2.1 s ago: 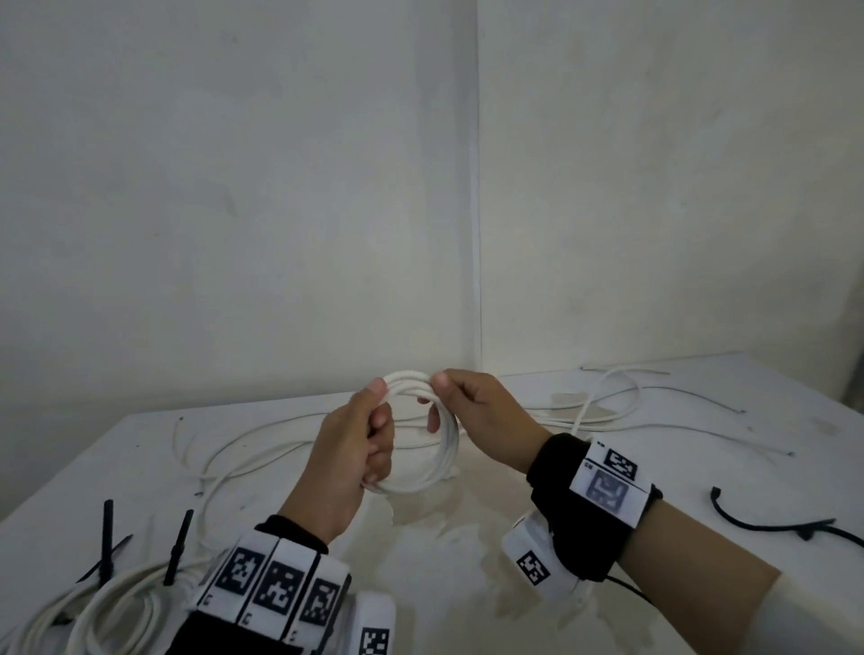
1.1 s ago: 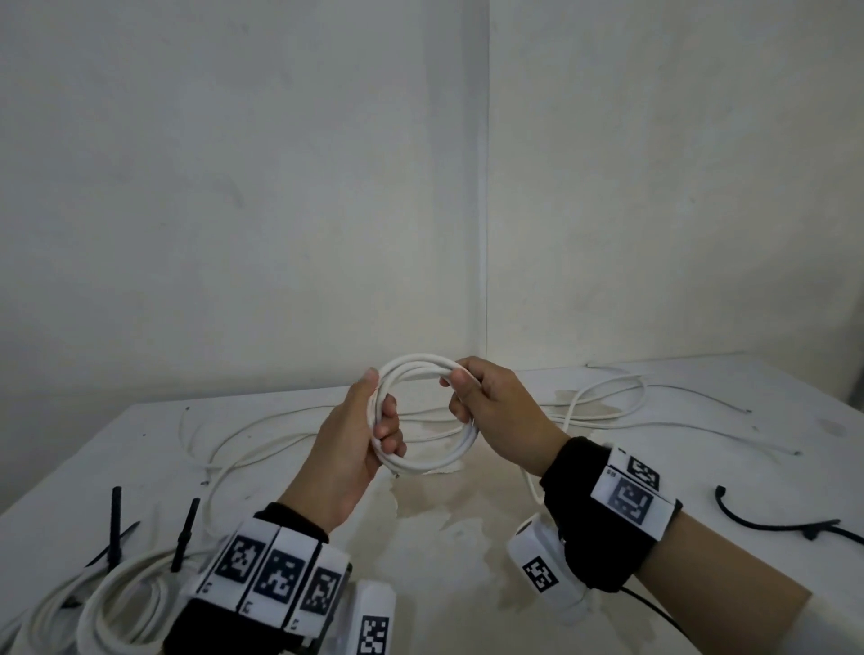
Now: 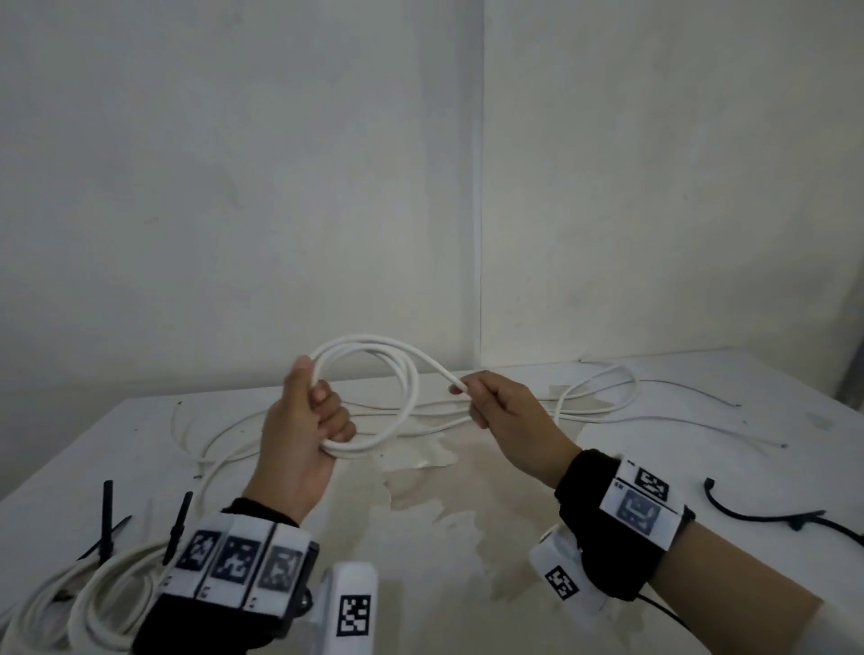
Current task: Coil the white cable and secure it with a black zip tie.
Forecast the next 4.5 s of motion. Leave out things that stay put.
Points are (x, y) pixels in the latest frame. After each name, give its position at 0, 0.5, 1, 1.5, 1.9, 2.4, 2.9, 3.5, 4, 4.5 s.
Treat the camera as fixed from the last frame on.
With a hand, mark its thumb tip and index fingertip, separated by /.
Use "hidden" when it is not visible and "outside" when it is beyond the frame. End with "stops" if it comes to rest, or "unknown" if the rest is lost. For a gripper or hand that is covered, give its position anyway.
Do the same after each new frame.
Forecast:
white cable: (367, 394) (304, 372) (407, 386) (424, 460) (403, 425) (413, 421) (422, 446) (439, 456) (422, 424) (445, 458)
left hand: (306, 353)/(316, 396) (252, 336)/(266, 374) (382, 388)/(405, 426) (398, 391)/(381, 441) (355, 366)/(354, 421) (364, 376)/(378, 428) (388, 370)/(384, 420) (430, 385)/(434, 427) (396, 382)/(408, 415) (411, 373)/(412, 425)
right hand: (469, 379)/(450, 396) (424, 447)/(432, 452) (380, 432)/(387, 437) (434, 372)/(444, 391) (432, 370)/(412, 400) (427, 370)/(424, 388) (412, 377)/(418, 409) (422, 369)/(436, 412) (437, 368)/(446, 402) (425, 376)/(437, 401)

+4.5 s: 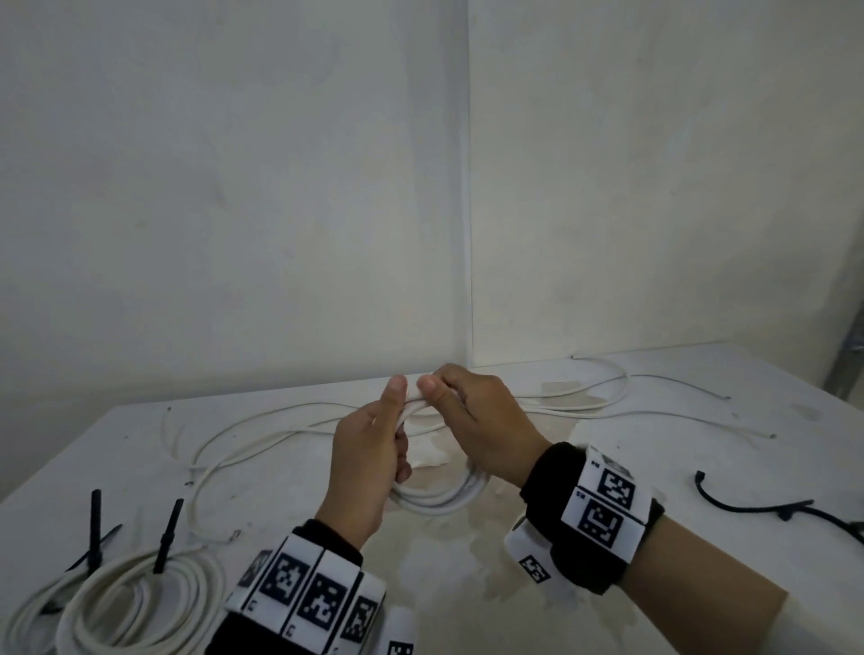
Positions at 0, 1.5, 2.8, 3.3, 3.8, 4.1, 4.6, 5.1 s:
white cable: (435, 459) (450, 462) (433, 462) (416, 445) (425, 445) (424, 447) (454, 491) (469, 479)
left hand: (399, 374)/(401, 427) (401, 382)/(427, 426) (407, 395)/(395, 440) (385, 391)/(376, 440) (388, 383)/(381, 432) (395, 389)/(391, 437) (431, 392)/(447, 462) (441, 400)/(451, 462)
right hand: (414, 377)/(427, 402) (438, 374)/(466, 419) (458, 389)/(448, 427) (449, 398)/(445, 439) (432, 447)/(435, 450) (438, 395)/(429, 407) (434, 394)/(452, 434) (475, 381)/(487, 434)

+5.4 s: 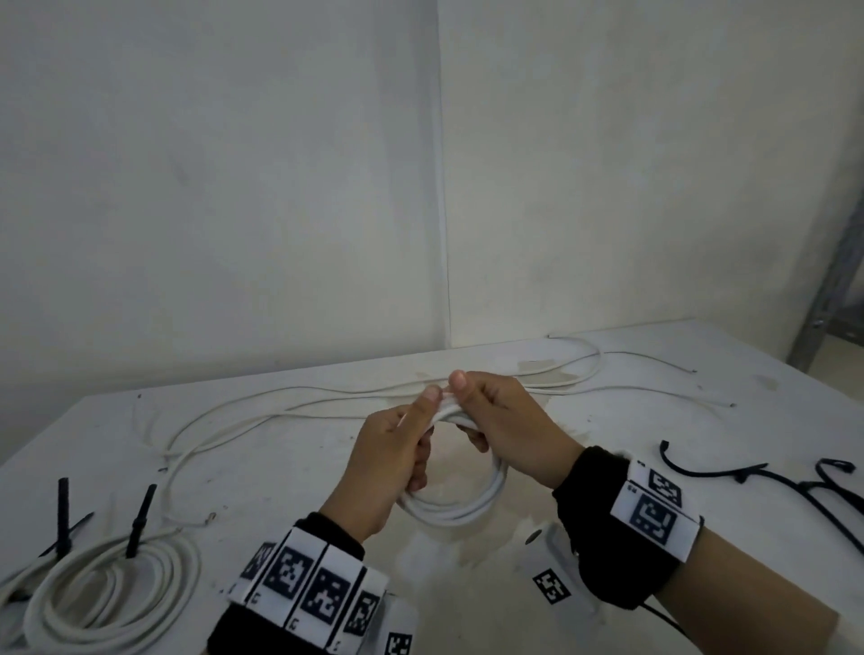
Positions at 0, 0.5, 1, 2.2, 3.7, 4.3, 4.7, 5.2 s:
white cable: (451, 465) (484, 453) (546, 472) (496, 442) (445, 451) (448, 445) (456, 456) (459, 461)
black zip tie: (706, 474) (706, 474) (706, 474) (585, 396) (466, 459) (438, 407) (434, 410) (452, 414)
left hand: (434, 382)/(420, 436) (474, 396)/(482, 421) (536, 408)/(525, 446) (480, 391)/(471, 425) (436, 398)/(450, 397) (422, 388)/(439, 399) (427, 373)/(454, 399) (430, 382)/(450, 404)
right hand: (450, 373)/(454, 420) (487, 390)/(477, 398) (547, 405)/(537, 412) (592, 395)/(584, 398) (446, 412)/(475, 419) (450, 439)/(433, 434) (447, 427)/(442, 448) (456, 419)/(466, 460)

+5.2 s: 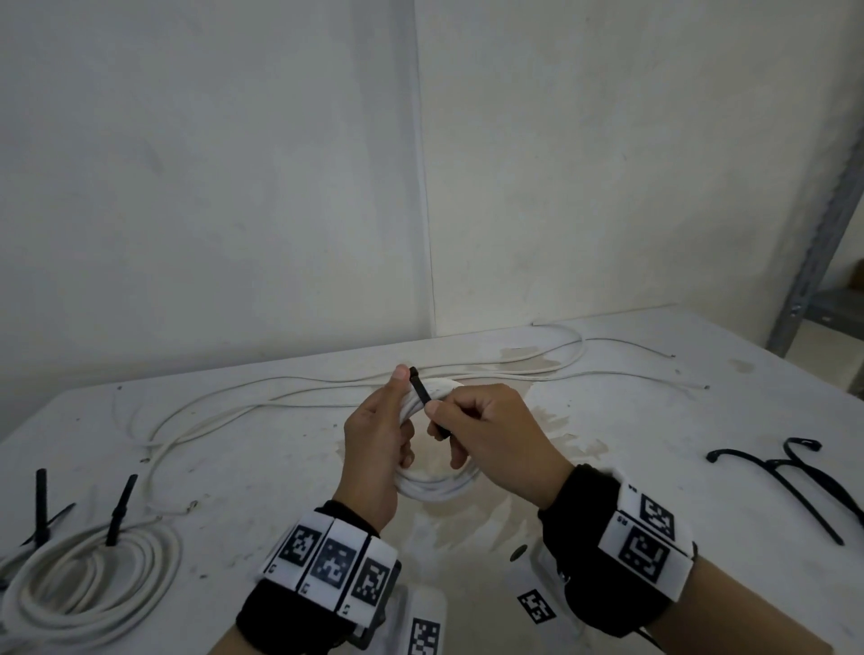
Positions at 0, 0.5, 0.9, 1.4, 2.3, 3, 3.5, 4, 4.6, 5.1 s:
white cable: (432, 443) (428, 441) (428, 443) (426, 445) (421, 445) (436, 456) (442, 457) (443, 477) (403, 481) (365, 455)
black zip tie: (424, 397) (418, 393) (418, 390) (413, 382) (411, 406) (433, 390) (441, 386) (439, 387) (402, 391) (360, 382)
left hand: (404, 366)/(423, 388) (393, 365)/(419, 396) (406, 367)/(422, 393) (405, 365)/(420, 390) (403, 375)/(416, 388) (432, 377)/(441, 395) (436, 373)/(446, 402) (437, 387)/(448, 411) (400, 391)/(402, 424) (319, 416)/(342, 435)
right hand: (428, 402)/(438, 441) (423, 398)/(438, 438) (426, 397)/(436, 437) (411, 382)/(415, 418) (429, 367)/(425, 381) (435, 329)/(431, 351) (431, 353)/(439, 370) (431, 345)/(443, 363) (401, 367)/(401, 385) (375, 387)/(375, 416)

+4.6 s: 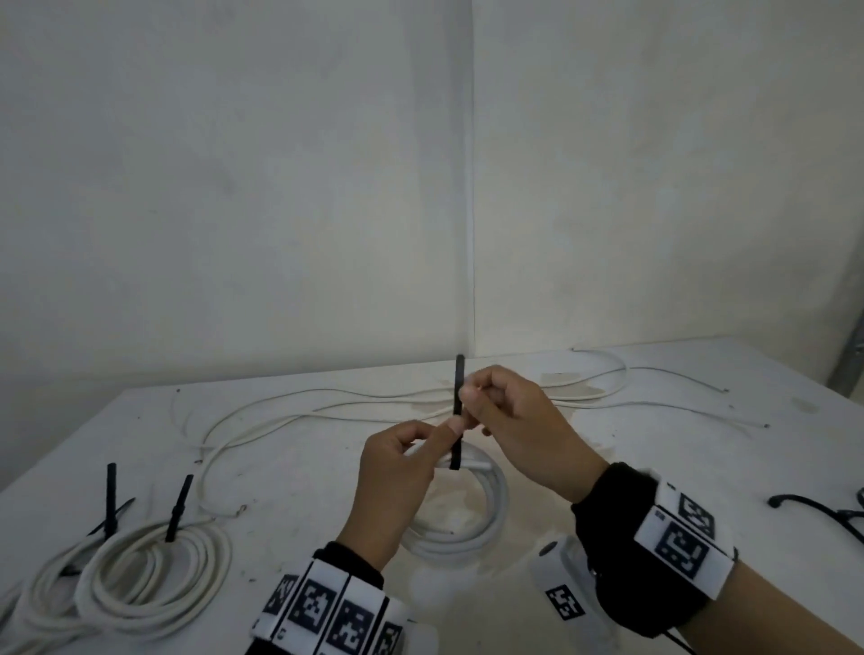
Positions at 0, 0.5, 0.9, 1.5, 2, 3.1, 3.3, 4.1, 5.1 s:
white cable: (454, 502) (392, 477) (312, 496) (188, 544) (146, 601) (152, 571) stops
black zip tie: (458, 412) (417, 401) (371, 414) (269, 468) (227, 526) hidden hidden hidden hidden
white cable: (412, 401) (412, 401) (412, 401) (412, 401) (412, 401) (412, 401) (412, 401) (403, 348) (422, 335)
left hand: (456, 412)/(458, 445) (376, 432)/(397, 452) (325, 441)/(337, 468) (210, 498)/(231, 499) (166, 553)/(172, 578) (288, 390)/(282, 385) (317, 394)/(316, 386) (353, 371)/(344, 384) (328, 338)/(346, 352)
right hand: (458, 388)/(457, 406) (431, 406)/(430, 435) (389, 423)/(368, 446) (293, 482)/(289, 465) (328, 459)/(335, 453) (374, 435)/(381, 401) (385, 430)/(394, 423) (444, 338)/(446, 351) (505, 382)/(497, 374)

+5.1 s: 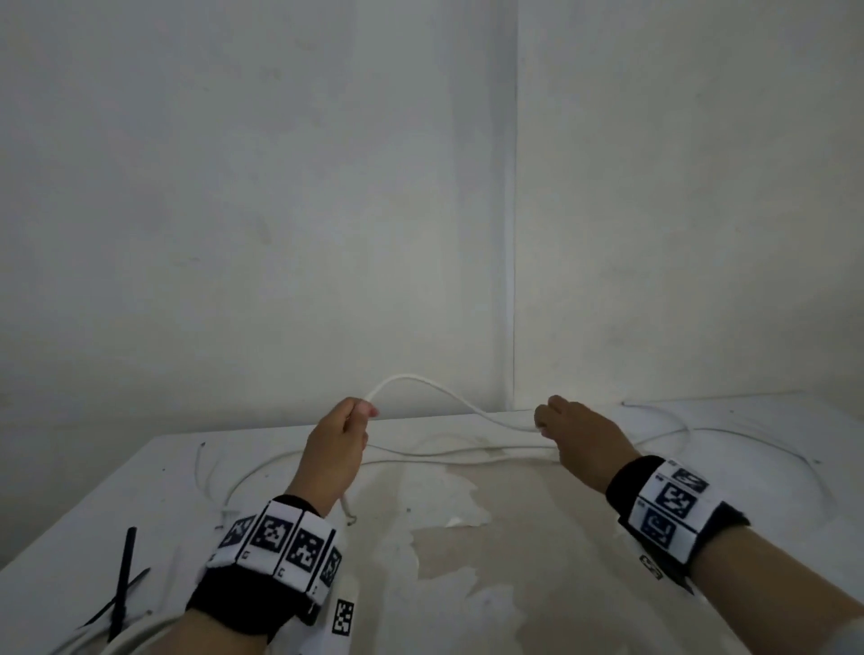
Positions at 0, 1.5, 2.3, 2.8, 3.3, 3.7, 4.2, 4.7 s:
white cable: (466, 404) (464, 508) (483, 502) (464, 494) (476, 500) (462, 517) (456, 520) (434, 505)
left hand: (361, 401)/(380, 417) (442, 460)/(455, 490) (464, 501)/(437, 495) (445, 475)/(434, 487) (441, 475)/(429, 517) (427, 490)/(412, 544) (416, 486)/(423, 546) (398, 461)/(390, 509)
right hand: (554, 451)/(546, 442) (463, 450)/(469, 489) (488, 433)/(497, 469) (483, 442)/(491, 478) (499, 444)/(505, 480) (479, 459)/(489, 493) (471, 464)/(473, 492) (494, 460)/(498, 480)

